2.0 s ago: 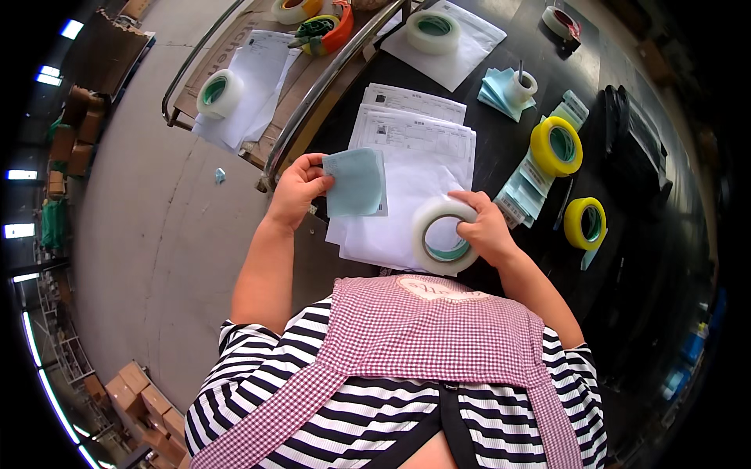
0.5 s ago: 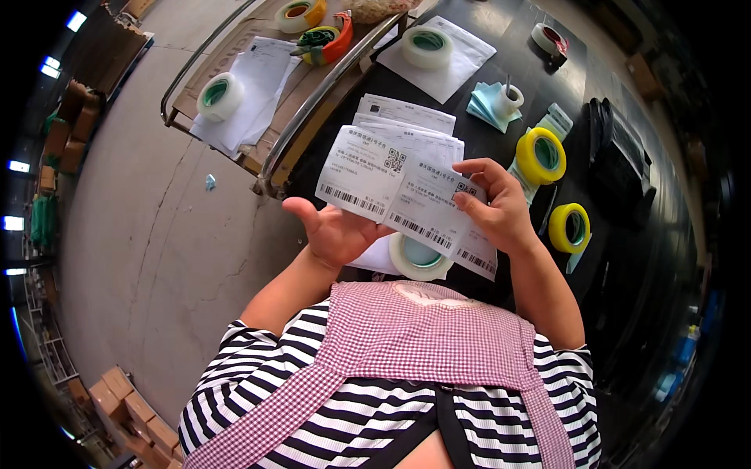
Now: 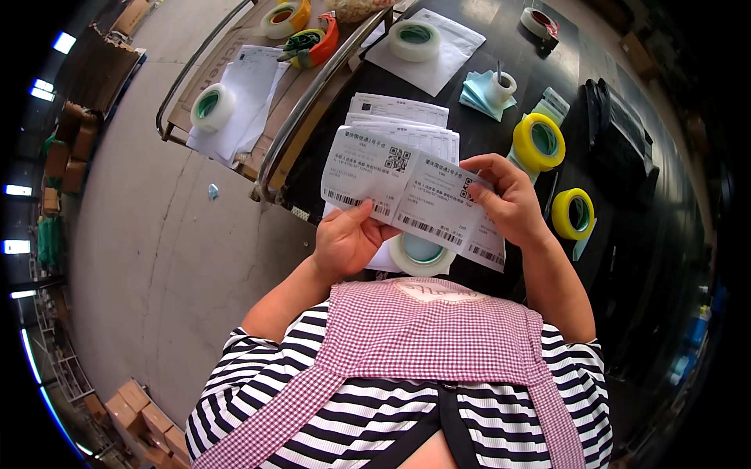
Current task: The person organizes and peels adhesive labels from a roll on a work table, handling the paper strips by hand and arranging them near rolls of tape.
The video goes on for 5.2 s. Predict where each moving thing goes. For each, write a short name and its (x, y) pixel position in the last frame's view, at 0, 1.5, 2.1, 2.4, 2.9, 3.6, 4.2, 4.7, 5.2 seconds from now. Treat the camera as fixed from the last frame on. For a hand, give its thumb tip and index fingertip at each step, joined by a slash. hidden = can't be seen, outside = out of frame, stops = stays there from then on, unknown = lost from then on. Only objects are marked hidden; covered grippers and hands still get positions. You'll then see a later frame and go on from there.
folded white shipping labels: (415, 195) (434, 197) (440, 197) (446, 198) (453, 215) (480, 243) (483, 138) (495, 134) (495, 134)
yellow tape roll: (539, 142) (539, 142) (539, 142) (539, 142) (539, 142) (539, 142) (540, 141) (549, 143) (590, 142)
right hand: (472, 193)/(464, 172) (519, 209)/(510, 177) (533, 210)/(526, 177) (532, 212)/(526, 180) (475, 218)/(481, 196) (489, 245)/(488, 240) (533, 167)/(532, 148) (546, 172)/(543, 154) (593, 161)/(592, 148)

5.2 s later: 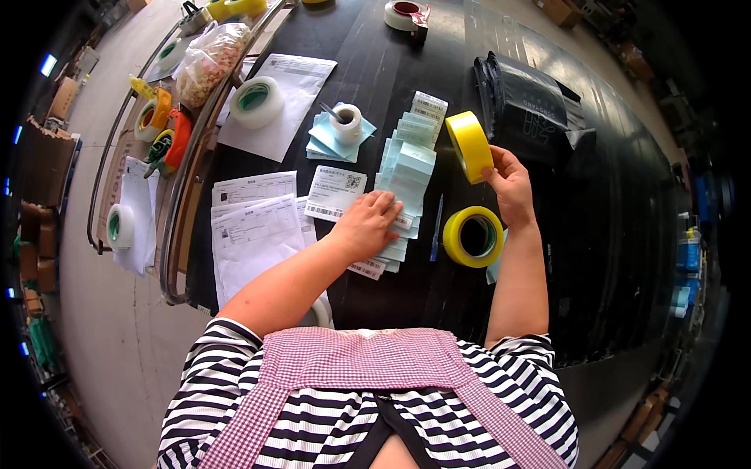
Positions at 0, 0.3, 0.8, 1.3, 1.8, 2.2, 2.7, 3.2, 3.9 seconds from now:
yellow tape roll: (469, 147) (481, 156) stops
bunch of blue-backed label strips: (406, 182) (406, 182) (406, 182) (394, 184) (386, 174) (422, 174) (435, 207) (444, 242) (490, 259)
long blue-backed barcode label strip: hidden hidden hidden hidden hidden hidden (381, 162) (391, 219) (370, 238)
left hand: (395, 234)/(401, 204) (395, 236)/(398, 207) (392, 241)/(402, 214) (391, 238)/(391, 217) (386, 239)/(394, 215) (386, 210)/(387, 196) (403, 231)/(407, 208) (388, 246)/(390, 228) (366, 229)/(362, 198)
right hand: (483, 166)/(481, 149) (487, 182)/(481, 164) (418, 185)/(435, 159) (407, 164)/(416, 158) (395, 181)/(408, 161) (419, 178)/(429, 158) (434, 223)/(447, 194) (441, 252)/(447, 228) (483, 273)/(474, 258)

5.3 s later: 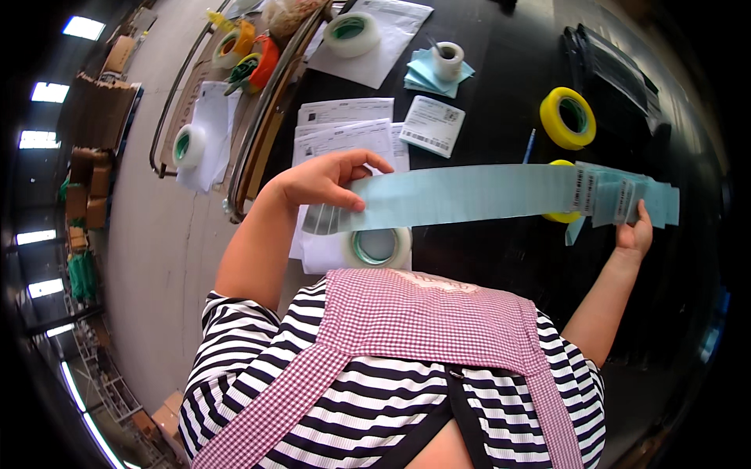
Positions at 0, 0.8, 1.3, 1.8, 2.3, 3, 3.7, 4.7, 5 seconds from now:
bunch of blue-backed label strips: (622, 197) (629, 197) (628, 196) (628, 169) (629, 169) (629, 168) (627, 174) (586, 189) (596, 203)
long blue-backed barcode label strip: (464, 193) (466, 191) (468, 182) (462, 161) (461, 162) (461, 164) (458, 176) (453, 177) (454, 194)
short blue-backed barcode label strip: hidden hidden hidden hidden hidden hidden hidden (523, 186) (509, 206)
left hand: (368, 214)/(391, 174) (352, 195)/(370, 158) (353, 193)/(373, 155) (352, 195)/(366, 158) (348, 195)/(360, 160) (344, 196)/(357, 161) (299, 194)/(319, 166) (445, 167)/(462, 147) (506, 168)/(509, 163)
right hand: (640, 200)/(634, 192) (647, 206)/(640, 199) (648, 203)/(641, 196) (651, 177)/(648, 169) (652, 179)/(649, 171) (652, 177)/(649, 168) (649, 177)/(648, 168) (617, 182)/(610, 166) (620, 195)/(614, 176)

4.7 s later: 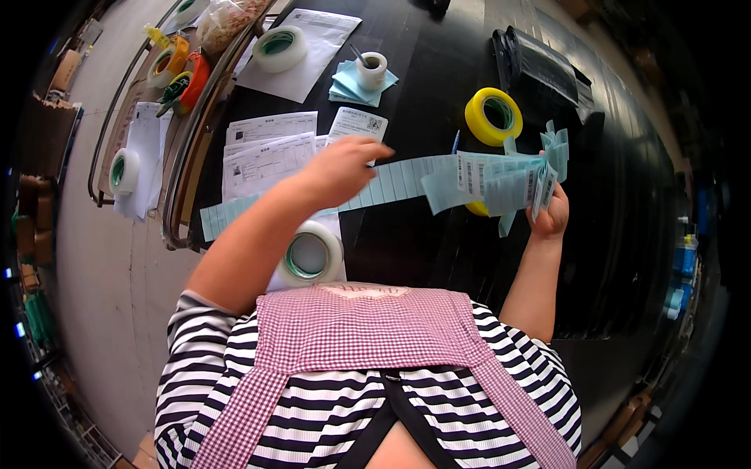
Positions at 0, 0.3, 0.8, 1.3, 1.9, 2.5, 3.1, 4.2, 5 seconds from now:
bunch of blue-backed label strips: (516, 182) (527, 194) (522, 178) (450, 137) (418, 155) stops
long blue-backed barcode label strip: (381, 184) (383, 200) (383, 139) (341, 112) (356, 146) (356, 145) (282, 112) (363, 51) (407, 149)
short blue-backed barcode label strip: (452, 185) (439, 206) (414, 231) stops
left hand: (372, 174)/(388, 153) (433, 170)/(436, 165) (378, 128)/(377, 125) (321, 108)/(324, 109) (343, 130)/(341, 128) (346, 122)/(345, 120) (281, 57)/(278, 62) (364, 48)/(374, 34) (357, 210)/(369, 181)
right hand: (550, 172)/(541, 158) (553, 184)/(546, 167) (534, 174)/(531, 161) (451, 134)/(459, 119) (388, 103)/(372, 88) (355, 117)/(363, 130) (414, 79)/(406, 75) outside (496, 38)/(503, 47)

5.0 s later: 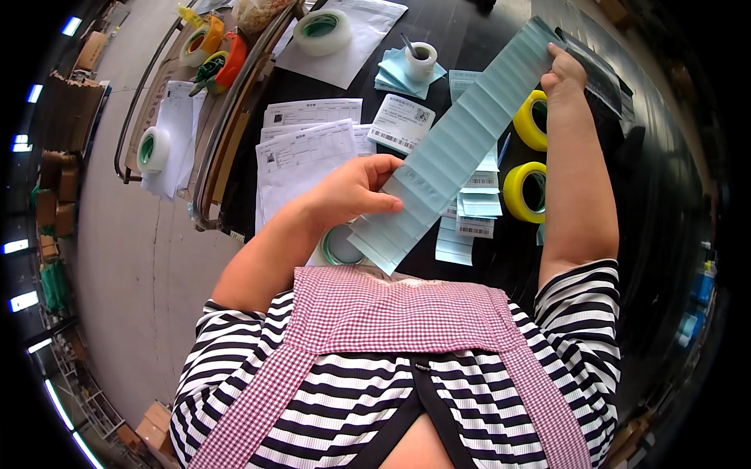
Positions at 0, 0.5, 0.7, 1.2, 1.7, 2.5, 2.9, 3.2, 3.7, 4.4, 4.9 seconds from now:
long blue-backed barcode label strip: (455, 147) (450, 140) (427, 154) (416, 137) (426, 121) (322, 117) (244, 93) (235, 72) (257, 36) (327, 70) (327, 70)
left hand: (403, 208)/(416, 177) (404, 209)/(418, 173) (407, 210)/(420, 169) (395, 147)/(399, 130) (370, 91)/(397, 103) (359, 116)/(365, 106) (314, 98)/(315, 85) (297, 82)/(296, 75) (311, 80)/(273, 69) (302, 79)/(286, 66) (429, 193)/(432, 182)
right hand: (547, 40)/(553, 49) (535, 50)/(517, 51) (475, 101)/(461, 100) (431, 121)/(435, 113) (429, 119)/(419, 115) (366, 124)/(368, 100) (362, 111)/(361, 100) (354, 68)/(350, 58) (336, 57)/(331, 39) (343, 62)/(329, 40) (487, 154)/(501, 139)

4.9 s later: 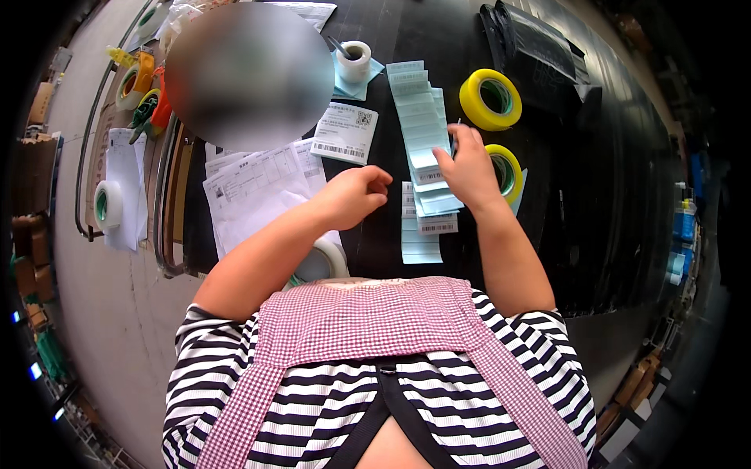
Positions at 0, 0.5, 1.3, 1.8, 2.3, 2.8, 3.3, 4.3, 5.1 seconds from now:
bunch of blue-backed label strips: (425, 141) (419, 145) (424, 143) (424, 140) (423, 140) (426, 162) (414, 179) (449, 163) (482, 206)
short blue-backed barcode label strip: (419, 230) (419, 230) (354, 208) (355, 213) (356, 201) (388, 176) (414, 170) (461, 185) (509, 193)
long blue-backed barcode label strip: hidden hidden hidden hidden hidden hidden hidden (401, 185) (366, 170)
left hand: (384, 198)/(386, 185) (400, 203)/(397, 183) (328, 159)/(329, 163) (328, 157)/(328, 165) (327, 153)/(332, 158) (361, 132)/(367, 136) (398, 130)/(401, 139) (418, 191)/(397, 189) (300, 154)/(318, 147)
right hand: (438, 146)/(451, 127) (406, 133)/(446, 109) (413, 136)/(441, 105) (409, 134)/(434, 108) (410, 135)/(439, 95) (423, 144)/(422, 132) (409, 164)/(415, 145) (451, 193)/(451, 169) (491, 228)/(486, 204)

